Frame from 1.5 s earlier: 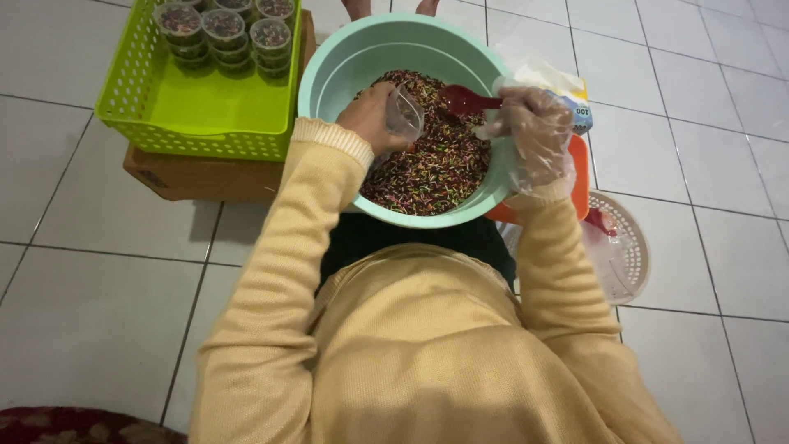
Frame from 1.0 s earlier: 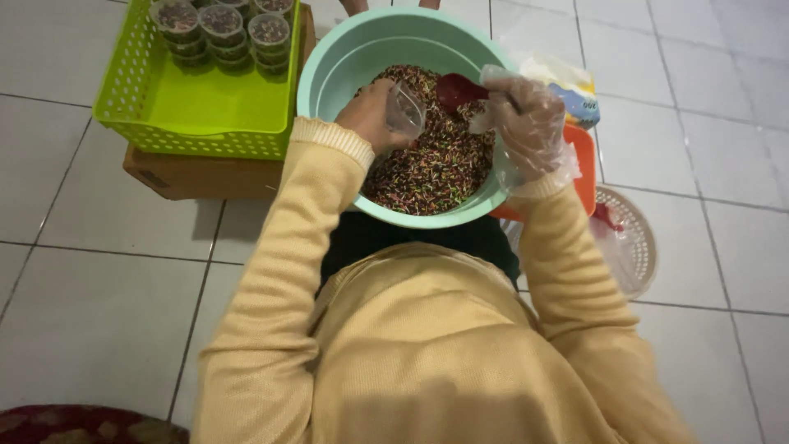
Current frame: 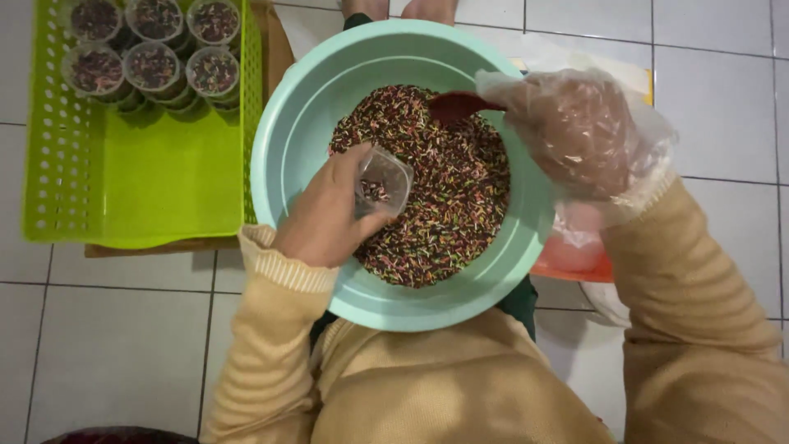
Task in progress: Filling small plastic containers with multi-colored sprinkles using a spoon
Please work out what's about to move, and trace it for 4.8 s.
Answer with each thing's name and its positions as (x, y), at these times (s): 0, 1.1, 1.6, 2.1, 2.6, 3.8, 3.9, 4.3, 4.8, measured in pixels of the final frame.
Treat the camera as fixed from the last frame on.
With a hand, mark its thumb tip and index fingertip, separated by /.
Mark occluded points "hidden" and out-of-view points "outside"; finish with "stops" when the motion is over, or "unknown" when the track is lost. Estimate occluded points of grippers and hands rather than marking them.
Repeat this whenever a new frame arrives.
dark red plastic spoon: (464, 105) (474, 127) (444, 129) (467, 139) (422, 167) (471, 170) (478, 164) (471, 179) (422, 191)
small clear plastic container: (382, 184) (389, 182) (390, 182) (389, 180) (388, 182) (377, 165) stops
right hand: (492, 111)/(481, 91) (524, 129)/(501, 108) (502, 144)/(490, 117) (512, 134)/(485, 127) (529, 148)/(499, 145) (518, 185)/(512, 193) (534, 156)/(504, 152) (513, 180)/(491, 171) (484, 207)/(463, 196)

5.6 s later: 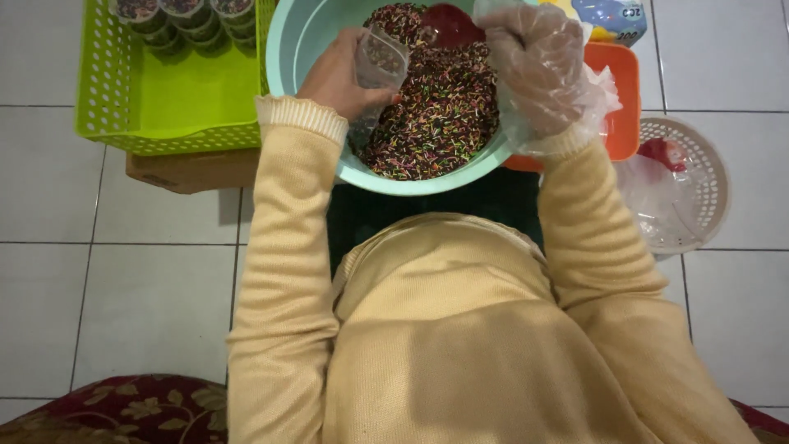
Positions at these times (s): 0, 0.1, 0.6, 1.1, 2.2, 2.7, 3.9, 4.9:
dark red plastic spoon: (454, 27) (436, 18) (439, 37) (429, 15) (448, 40) (467, 40) (428, 29) (425, 19)
right hand: (499, 25)/(476, 18) (484, 29)/(457, 17) (476, 36)/(455, 47) (479, 23)/(452, 11) (487, 29)/(468, 33) (499, 31)/(471, 42) (471, 40)/(453, 33) (477, 32)/(454, 17)

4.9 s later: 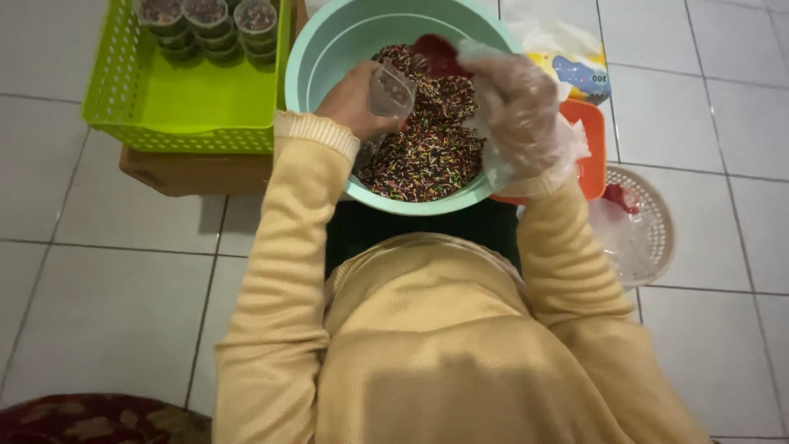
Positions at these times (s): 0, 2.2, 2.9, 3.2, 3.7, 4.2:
dark red plastic spoon: (444, 57) (462, 74) (463, 77) (464, 78) (474, 54) (456, 79)
right hand: (486, 73)/(470, 58) (502, 71)/(479, 65) (493, 86)/(485, 55) (491, 79)/(479, 72) (502, 64)/(476, 57) (481, 85)/(458, 78)

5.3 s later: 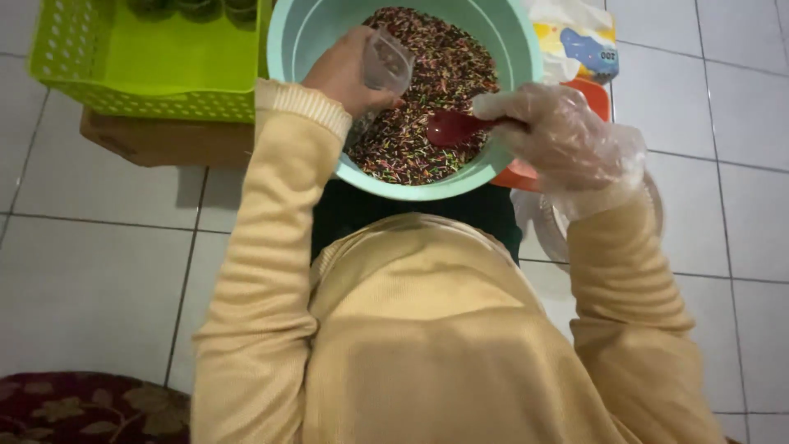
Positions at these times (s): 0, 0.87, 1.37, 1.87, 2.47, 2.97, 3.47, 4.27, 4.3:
dark red plastic spoon: (464, 127) (432, 122) (401, 145) (402, 104) (476, 65) (500, 61) (505, 56) (485, 53) (483, 52)
small clear plastic container: (387, 64) (380, 55) (375, 40) (385, 37) (390, 48) (384, 48) (382, 54) stops
left hand: (398, 105)/(377, 40) (386, 81)/(368, 26) (385, 52)/(367, 26) (392, 53)/(370, 20) (394, 80)/(381, 29) (395, 83)/(374, 22) (392, 86)/(375, 26) stops
right hand: (499, 115)/(480, 105) (464, 103)/(450, 105) (456, 142)/(439, 132) (428, 104)/(420, 113) (521, 61)/(511, 70) (534, 57)/(528, 46) (548, 54)/(531, 56) (507, 52)/(490, 44) (507, 53)/(490, 47)

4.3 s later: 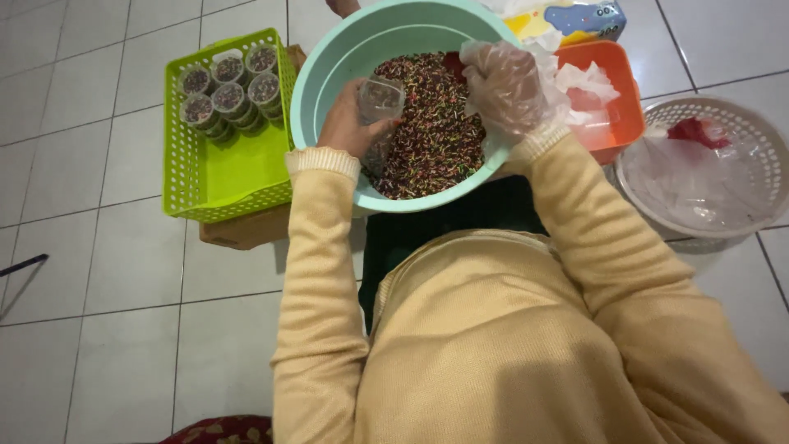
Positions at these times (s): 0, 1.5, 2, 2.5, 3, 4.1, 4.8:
dark red plastic spoon: (454, 64) (459, 58) (410, 63) (454, 72) (407, 73) (449, 78) (450, 80)
right hand: (475, 55)/(458, 58) (475, 49)/(470, 44) (444, 53)/(456, 44) (459, 41)/(465, 41) (443, 74)/(425, 76) (445, 72)/(443, 67) (451, 78)/(442, 68)

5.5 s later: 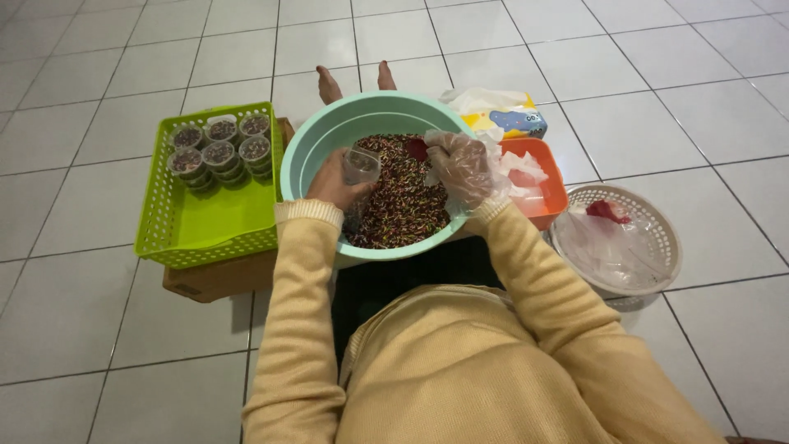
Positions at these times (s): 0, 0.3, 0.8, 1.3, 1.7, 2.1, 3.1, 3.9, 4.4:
dark red plastic spoon: (418, 149) (418, 148) (420, 142) (383, 135) (412, 145) (413, 136) (389, 138) (412, 143) (400, 137)
right hand: (423, 144)/(417, 138) (422, 142)/(421, 137) (429, 135)/(422, 130) (412, 132)/(399, 126) (419, 131)/(415, 122) (439, 131)/(426, 125) (421, 142)/(410, 133) (436, 126)/(424, 134) (424, 136)/(406, 130)

